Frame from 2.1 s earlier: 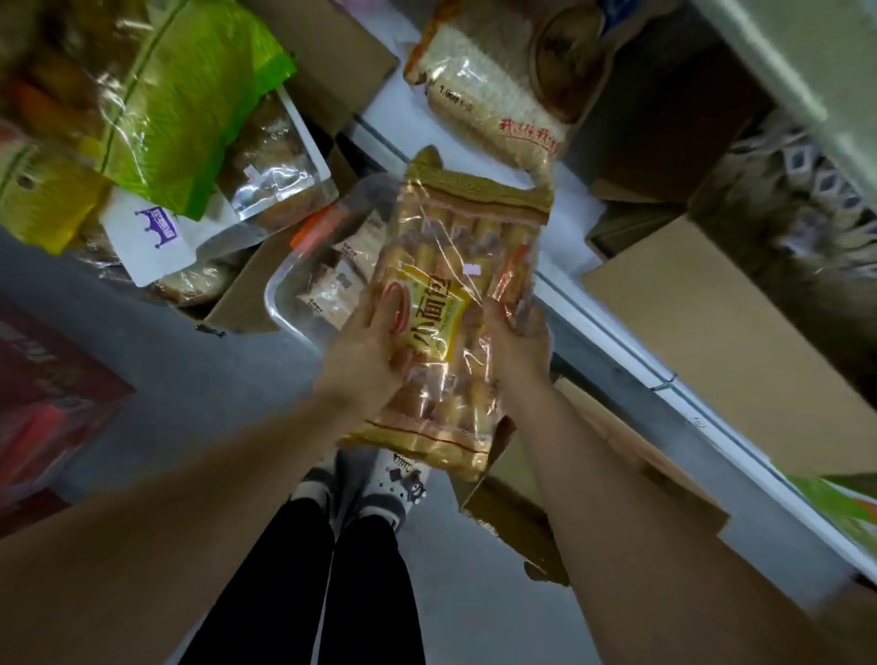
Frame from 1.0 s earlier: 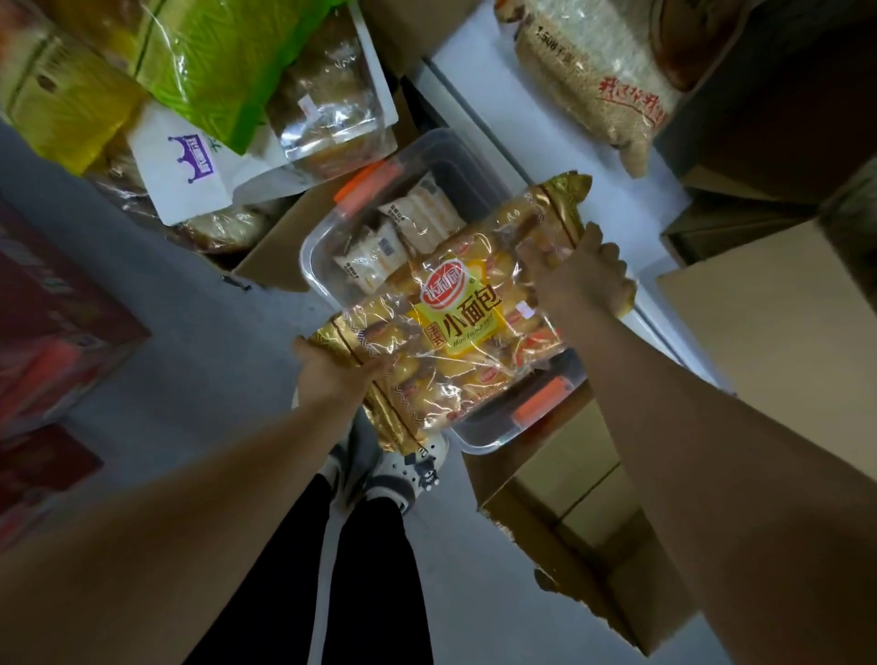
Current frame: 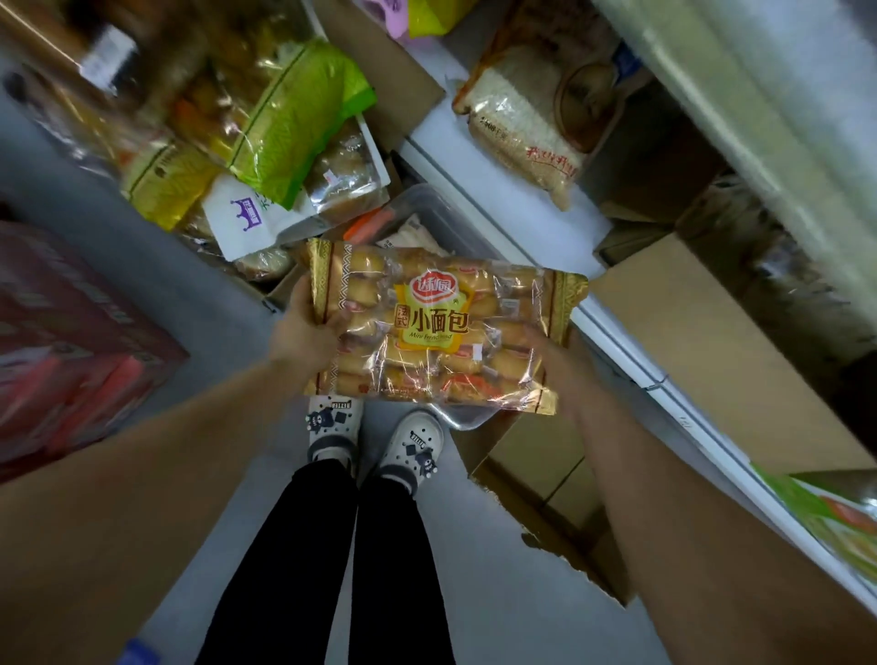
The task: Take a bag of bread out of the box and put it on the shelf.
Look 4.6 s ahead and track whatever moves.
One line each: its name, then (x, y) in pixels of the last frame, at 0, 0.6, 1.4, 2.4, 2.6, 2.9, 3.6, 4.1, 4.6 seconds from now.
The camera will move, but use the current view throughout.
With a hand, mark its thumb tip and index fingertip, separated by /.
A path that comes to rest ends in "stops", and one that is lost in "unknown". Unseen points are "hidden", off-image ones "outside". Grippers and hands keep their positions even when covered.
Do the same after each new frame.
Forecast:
gold-edged bag of mini bread rolls: (438, 326) (500, 391) hidden hidden hidden hidden hidden hidden hidden
left hand: (351, 313)/(326, 275) (194, 357)/(129, 181) unknown
right hand: (516, 318)/(532, 317) (729, 462)/(764, 379) unknown

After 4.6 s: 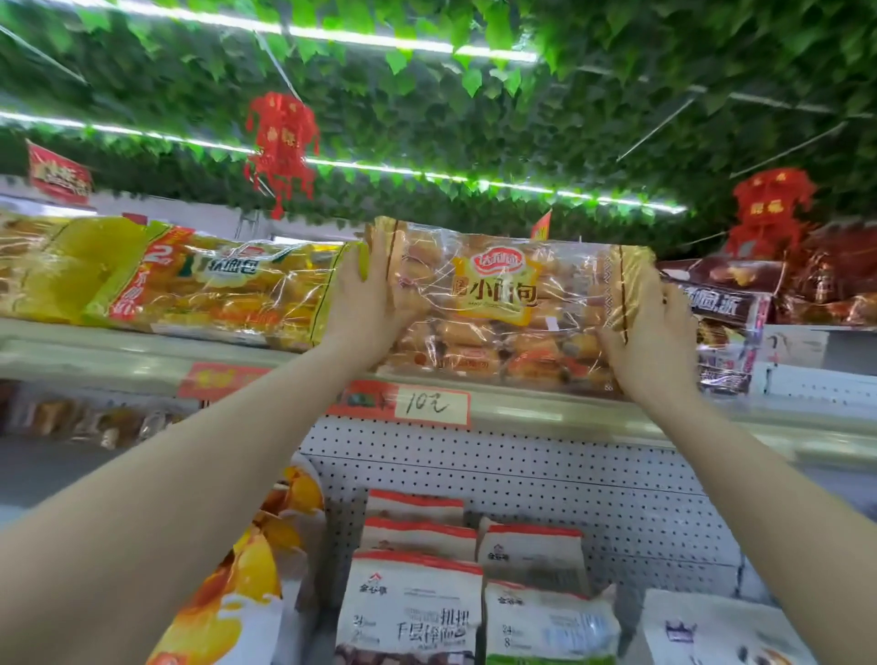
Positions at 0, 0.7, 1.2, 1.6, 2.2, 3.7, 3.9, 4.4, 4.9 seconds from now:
gold-edged bag of mini bread rolls: (504, 304) (506, 307) (514, 312) (520, 320) hidden hidden hidden hidden hidden
left hand: (419, 306)/(380, 230) (450, 351)/(487, 272) (444, 348)/(471, 298) (305, 382)/(321, 332) outside unknown
right hand: (598, 328)/(642, 268) (532, 365)/(543, 284) (521, 344)/(545, 291) (390, 360)/(402, 322) outside unknown

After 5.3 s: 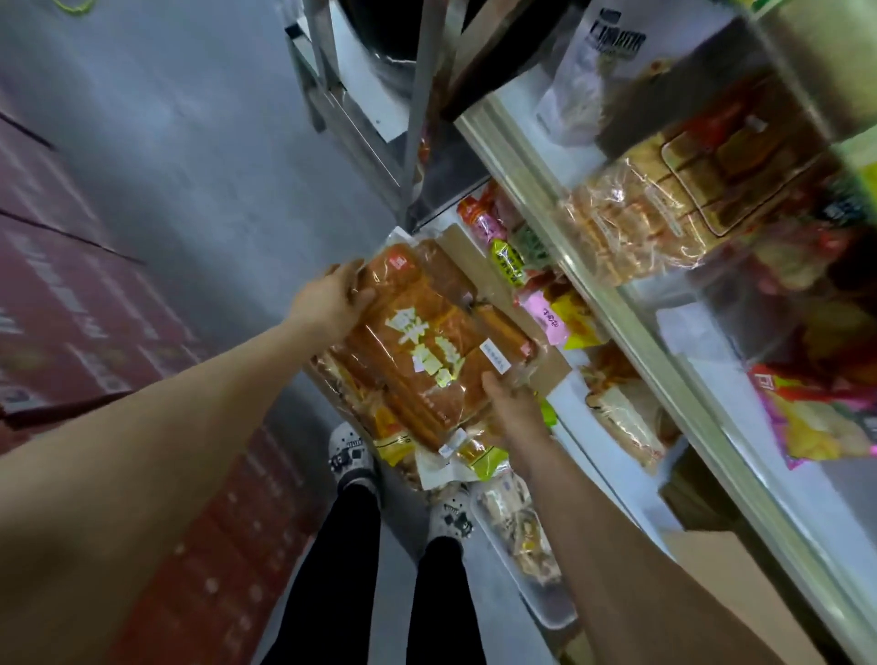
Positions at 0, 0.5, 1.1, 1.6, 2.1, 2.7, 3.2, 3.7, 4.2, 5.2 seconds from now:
clear bag of golden-brown bread: (425, 340) (425, 342) (530, 375) (796, 501) hidden hidden hidden hidden hidden hidden
left hand: (373, 287)/(359, 259) (392, 293)/(365, 276) (478, 342)/(442, 310) (718, 502)/(622, 388) unknown
right hand: (480, 369)/(494, 375) (466, 376)/(472, 374) (593, 422)/(617, 398) outside unknown

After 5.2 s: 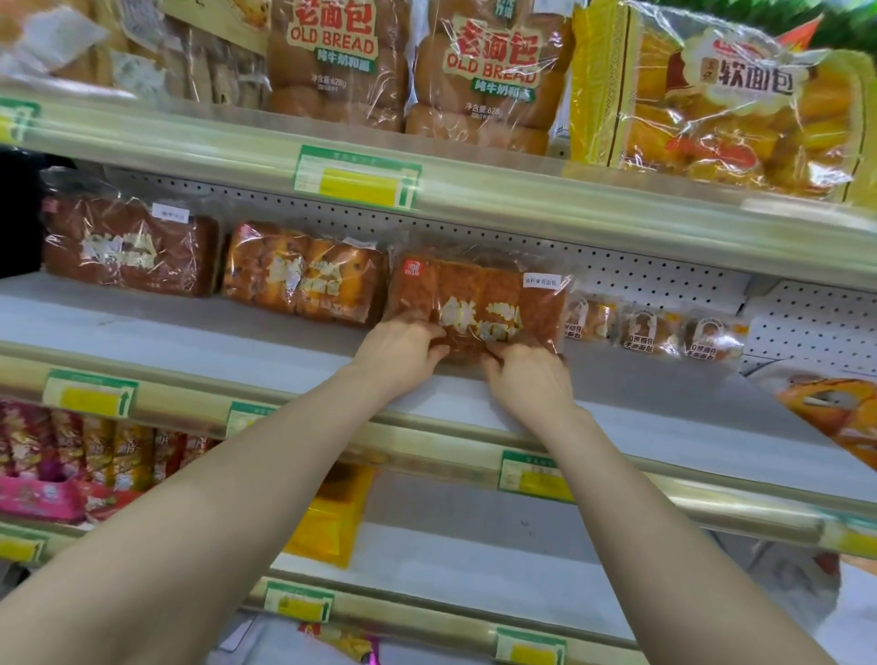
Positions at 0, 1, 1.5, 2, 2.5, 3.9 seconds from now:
left hand: (446, 344)/(445, 329) (373, 331)/(374, 316) (11, 440)/(29, 415) outside outside outside
right hand: (485, 353)/(486, 353) (417, 333)/(421, 335) (109, 413)/(102, 396) outside outside outside

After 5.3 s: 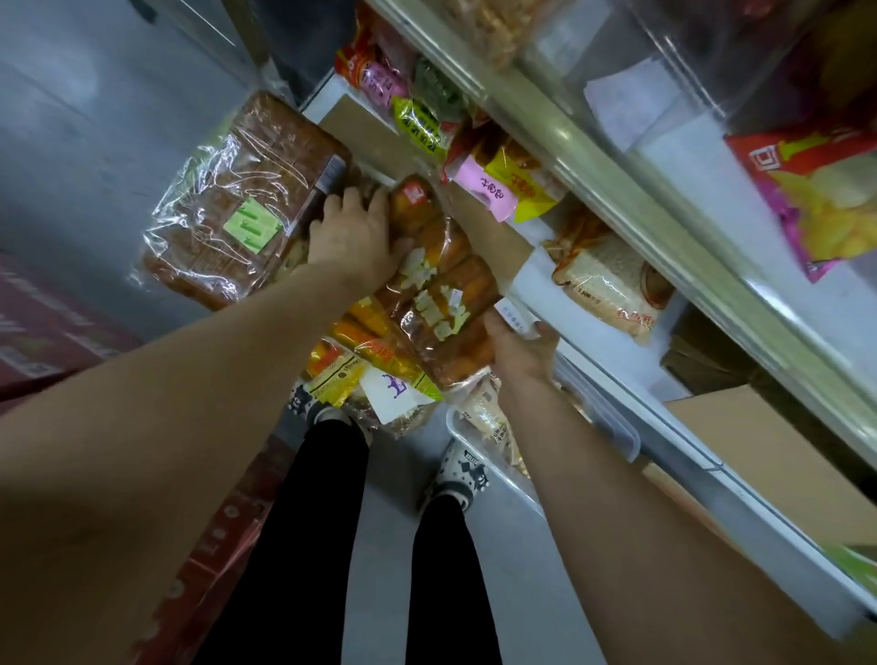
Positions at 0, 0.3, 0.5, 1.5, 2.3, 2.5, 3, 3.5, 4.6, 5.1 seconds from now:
clear bag of four long brown rolls: (438, 285) (441, 293) (437, 296) (301, 365) hidden hidden hidden hidden hidden hidden
left hand: (409, 239)/(379, 187) (399, 267)/(353, 235) (392, 269)/(356, 243) outside unknown
right hand: (479, 307)/(523, 322) (493, 311)/(515, 315) (489, 310)/(504, 315) (636, 254)/(776, 63) unknown

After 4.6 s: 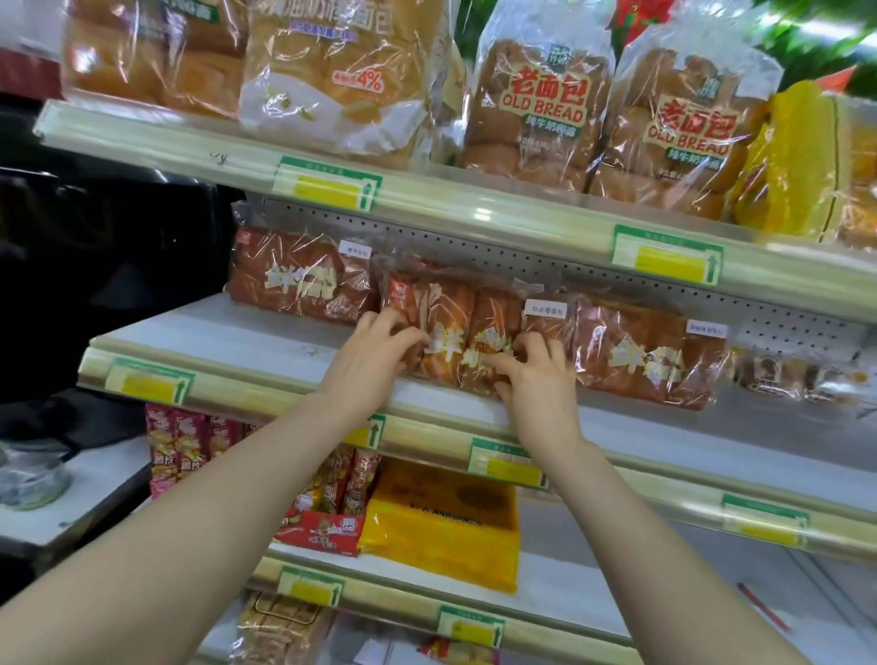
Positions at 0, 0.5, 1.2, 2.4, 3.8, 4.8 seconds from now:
clear bag of four long brown rolls: (470, 329) (478, 324) (501, 354) hidden hidden hidden
left hand: (391, 364)/(423, 335) (414, 358)/(436, 336) (241, 492)/(253, 462) outside outside outside
right hand: (507, 396)/(491, 365) (508, 376)/(490, 360) (335, 488)/(322, 457) outside outside outside

